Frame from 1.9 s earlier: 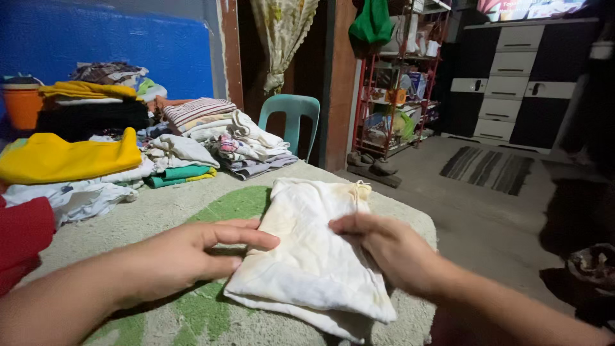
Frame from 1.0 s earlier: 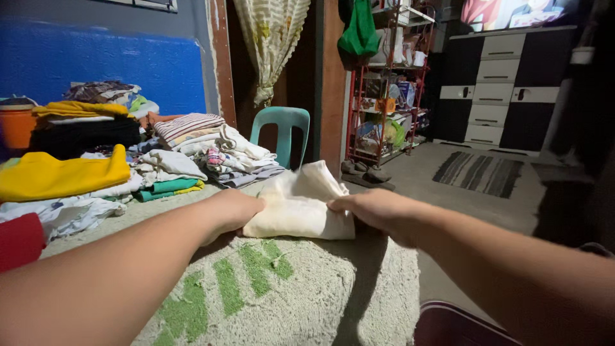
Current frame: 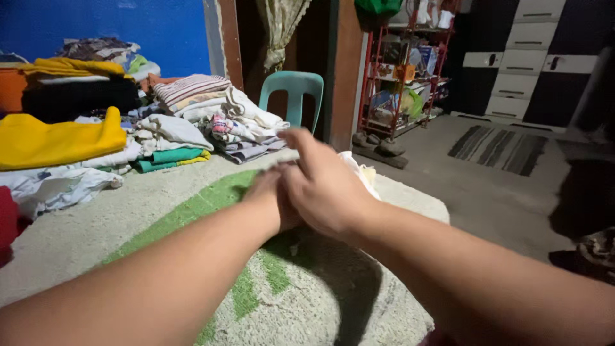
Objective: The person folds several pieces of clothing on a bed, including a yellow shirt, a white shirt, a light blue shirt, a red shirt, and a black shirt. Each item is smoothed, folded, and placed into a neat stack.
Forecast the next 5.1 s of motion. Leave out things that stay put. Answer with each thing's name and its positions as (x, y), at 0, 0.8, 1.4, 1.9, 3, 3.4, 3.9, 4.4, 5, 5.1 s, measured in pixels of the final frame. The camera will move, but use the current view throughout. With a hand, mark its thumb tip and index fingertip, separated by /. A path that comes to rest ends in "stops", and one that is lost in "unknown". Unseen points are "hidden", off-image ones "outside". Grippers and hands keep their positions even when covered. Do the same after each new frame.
cream-white garment: (357, 176) (306, 189) (306, 189) (315, 196) (181, 147) (180, 119) (175, 118) (163, 121) stops
light blue dinosaur-print garment: (60, 189) (60, 189) (60, 189) (60, 189) (60, 189) (60, 189) (60, 189) (60, 189) (86, 184) (115, 186)
left hand: (316, 198)/(312, 169) (294, 152)/(292, 147) (293, 174)/(278, 150) (297, 173)/(280, 152) (152, 113)/(194, 125) (141, 101)/(175, 115) (158, 118)/(153, 103) (227, 184)/(223, 177) (75, 201)/(63, 187) (89, 207)/(84, 202)
right hand: (288, 167)/(281, 139) (339, 185)/(352, 173) (313, 183)/(321, 139) (328, 180)/(337, 164) (242, 137)/(248, 153) (196, 102)/(193, 119) (207, 84)/(204, 97) (231, 219)/(232, 187) (261, 212)/(280, 189) (268, 215)/(284, 193)

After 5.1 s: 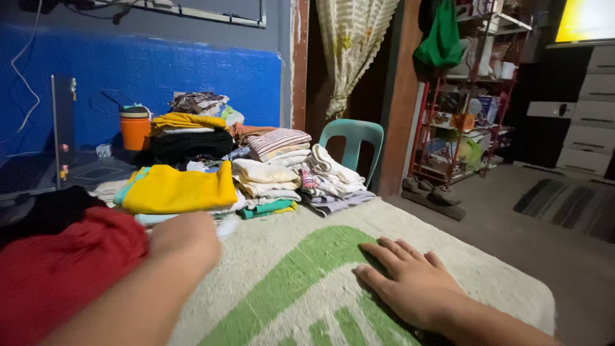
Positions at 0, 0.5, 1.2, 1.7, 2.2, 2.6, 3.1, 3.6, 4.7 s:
light blue dinosaur-print garment: (225, 227) (435, 250) (434, 292) (401, 286) (444, 247) (359, 316) (355, 320) (378, 318) (443, 246)
left hand: (208, 244)/(202, 239) (378, 283)/(365, 226) (373, 294)/(383, 270) outside/(368, 320) (304, 154)/(327, 171) (293, 238)/(273, 243) (280, 247)/(273, 232) (347, 267)/(331, 239) (347, 123)/(326, 141)
right hand: (359, 271)/(367, 247) (439, 244)/(409, 248) (455, 250)/(427, 269) (468, 288)/(451, 263) (571, 189)/(546, 193) (456, 238)/(454, 251) (457, 250)/(458, 253) outside (586, 175)/(544, 188)

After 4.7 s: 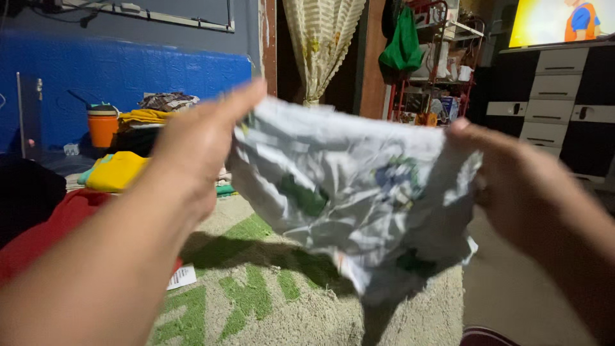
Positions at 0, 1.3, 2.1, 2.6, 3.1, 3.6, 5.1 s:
light blue dinosaur-print garment: (356, 192) (295, 247) (286, 254) (284, 247) (280, 242) (286, 241) (279, 253)
left hand: (264, 88)/(259, 111) (351, 237)/(344, 202) (382, 264)/(348, 239) (335, 241)/(358, 254) (358, 244)/(339, 263) (369, 268)/(345, 260) (347, 250)/(338, 236)
right hand: (453, 127)/(437, 145) (394, 182)/(382, 193) (384, 236)/(367, 227) (387, 270)/(396, 265) (388, 246)/(391, 248) (400, 182)/(394, 191) (362, 259)/(363, 238)

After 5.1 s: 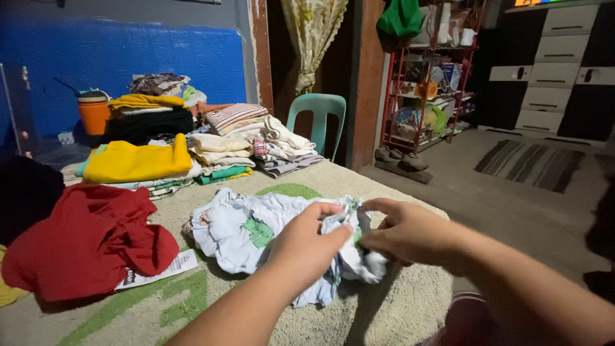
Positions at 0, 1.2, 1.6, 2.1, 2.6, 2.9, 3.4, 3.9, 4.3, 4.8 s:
light blue dinosaur-print garment: (279, 235) (338, 243) (312, 232) (316, 232) (317, 238) (323, 163) (310, 246) (316, 233) (304, 233) (361, 220)
left hand: (346, 231)/(337, 217) (380, 176)/(377, 177) (249, 219)/(218, 225) (227, 212)/(224, 191) (258, 192)/(259, 210) (238, 138)/(236, 154) (293, 210)/(297, 212) (279, 219)/(280, 199) (242, 233)/(209, 229) (356, 155)/(351, 168)
right hand: (360, 239)/(362, 219) (407, 211)/(397, 214) (383, 231)/(398, 222) (408, 231)/(412, 229) (389, 222)/(402, 243) (412, 142)/(415, 151) (319, 185)/(318, 167) (335, 211)/(335, 192) (344, 216)/(353, 195) (417, 169)/(383, 181)

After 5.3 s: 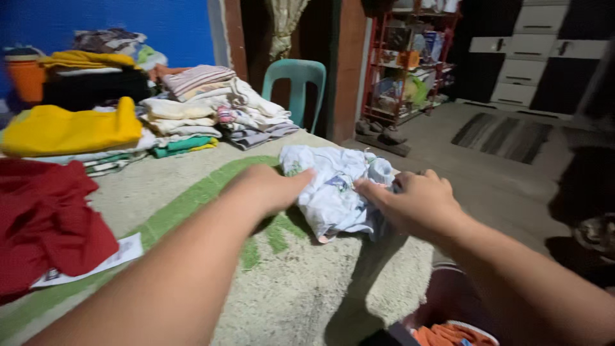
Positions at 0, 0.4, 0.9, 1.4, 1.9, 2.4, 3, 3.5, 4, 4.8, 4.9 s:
light blue dinosaur-print garment: (334, 190) (325, 177) (281, 147) (263, 145) (253, 142) (253, 142) (253, 142) (253, 142) (279, 143) (76, 52) (39, 8)
red shirt: (48, 221) (48, 221) (48, 221) (48, 221) (80, 184) (303, 231) (291, 224) (344, 233) (373, 242) (311, 211) (310, 209)
left hand: (311, 176)/(272, 176) (305, 169)/(317, 163) (270, 147)/(281, 130) (177, 183)/(168, 157) (226, 144)/(224, 123) (303, 242)/(312, 209) (271, 195)/(279, 196) (250, 150)/(267, 165) (281, 139)/(284, 148) (73, 51)/(68, 29) (54, 43)/(58, 7)
right hand: (363, 186)/(393, 197) (354, 167)/(347, 179) (331, 132)/(351, 125) (291, 191)/(292, 163) (280, 164)/(277, 176) (335, 168)/(297, 188) (369, 157)/(345, 157) (372, 137)/(341, 160) (416, 155)/(374, 149) (314, 156)/(282, 165) (314, 155)/(283, 164)

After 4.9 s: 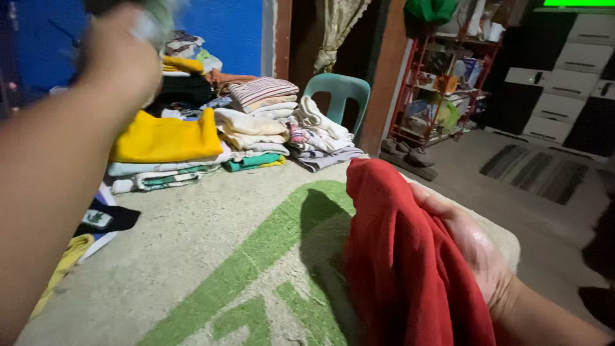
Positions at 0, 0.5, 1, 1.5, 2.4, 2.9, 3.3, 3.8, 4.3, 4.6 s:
light blue dinosaur-print garment: (154, 21) (185, 131) (156, 131) stops
red shirt: (413, 264) (410, 265) (409, 266) (345, 238) (297, 251) (297, 254) (290, 253) (291, 255) (286, 253) (277, 246)
left hand: (149, 53)/(156, 17) (190, 123)/(172, 103) (315, 138)/(294, 118) (291, 98)/(309, 117) (205, 184)/(208, 208) (199, 183)/(185, 188) (185, 166)/(200, 170) (207, 185)/(212, 197) (194, 191)/(190, 186) (189, 181)/(185, 184)
right hand: (406, 197)/(369, 203) (410, 181)/(370, 200) (413, 179)/(381, 178) (451, 268)/(422, 242) (454, 222)/(444, 224) (404, 228)/(429, 235) (419, 220)/(428, 218) (403, 226)/(421, 224) (392, 199)/(387, 200) (401, 221)/(404, 229)

